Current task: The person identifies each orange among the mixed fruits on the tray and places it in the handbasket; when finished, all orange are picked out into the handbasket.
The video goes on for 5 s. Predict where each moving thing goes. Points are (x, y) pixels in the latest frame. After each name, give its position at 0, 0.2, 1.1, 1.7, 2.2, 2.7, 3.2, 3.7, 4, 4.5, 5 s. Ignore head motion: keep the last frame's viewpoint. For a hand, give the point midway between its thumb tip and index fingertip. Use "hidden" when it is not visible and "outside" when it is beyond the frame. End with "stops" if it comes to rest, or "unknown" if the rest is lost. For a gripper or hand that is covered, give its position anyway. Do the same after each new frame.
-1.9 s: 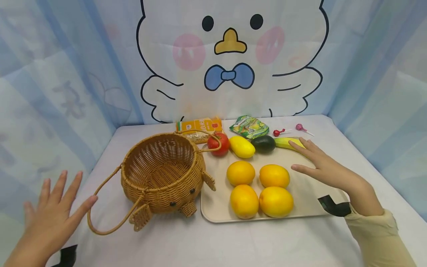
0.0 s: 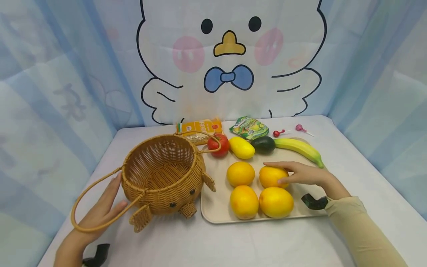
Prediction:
orange: (274, 177) (274, 177) (274, 177) (274, 177) (274, 178) (274, 178) (274, 178) (275, 175) (278, 166) (278, 158) (275, 156)
left hand: (127, 184) (128, 182) (133, 175) stops
right hand: (270, 172) (270, 173) (270, 173) (271, 173) (271, 174) (271, 174) (271, 174) (272, 170) (275, 162) (276, 154) (272, 152)

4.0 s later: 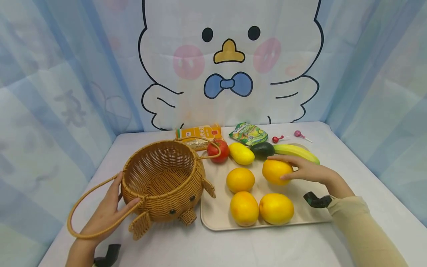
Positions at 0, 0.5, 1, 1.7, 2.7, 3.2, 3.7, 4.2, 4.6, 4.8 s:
orange: (278, 171) (277, 163) (275, 161) (266, 160) (250, 156) (240, 153) (236, 152) (229, 151) (223, 150) (221, 150)
right hand: (275, 167) (275, 159) (272, 157) (263, 157) (247, 153) (238, 150) (234, 149) (227, 147) (222, 147) (219, 146)

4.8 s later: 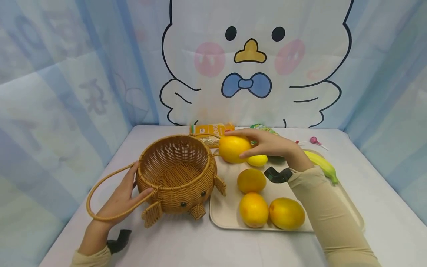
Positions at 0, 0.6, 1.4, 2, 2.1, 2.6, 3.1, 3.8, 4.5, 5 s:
orange: (235, 149) (228, 149) (214, 148) (203, 147) (200, 146) (185, 148) (173, 149) (161, 153) (160, 162) (158, 169)
right hand: (233, 145) (226, 145) (213, 144) (201, 143) (198, 143) (182, 144) (171, 144) (157, 148) (154, 159) (152, 166)

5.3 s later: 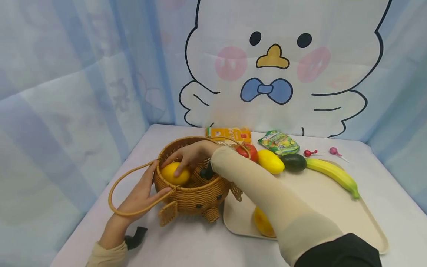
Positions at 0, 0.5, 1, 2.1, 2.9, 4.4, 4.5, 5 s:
orange: (176, 174) (175, 176) (175, 177) (179, 181) stops
right hand: (170, 171) (170, 175) (171, 177) (175, 179) (179, 164) (203, 142) (206, 141) (225, 140)

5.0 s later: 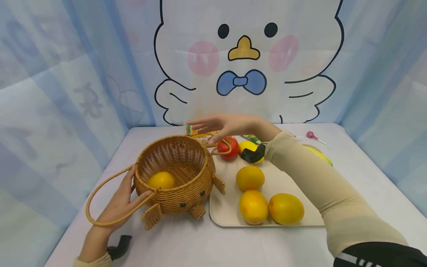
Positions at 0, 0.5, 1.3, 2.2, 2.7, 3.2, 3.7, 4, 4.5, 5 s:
right hand: (199, 134) (220, 132) (247, 130) (272, 148) (286, 173) (286, 197) (285, 203) stops

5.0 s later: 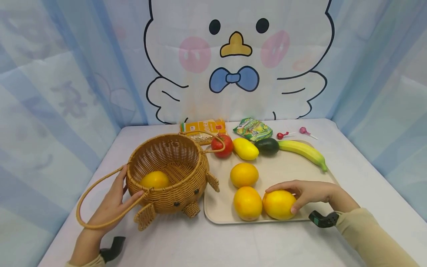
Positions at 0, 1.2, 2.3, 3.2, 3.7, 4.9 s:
orange: (280, 205) (288, 185) (295, 169) (287, 165) (280, 163) (260, 158)
right hand: (278, 198) (288, 179) (295, 163) (286, 160) (279, 159) (259, 154)

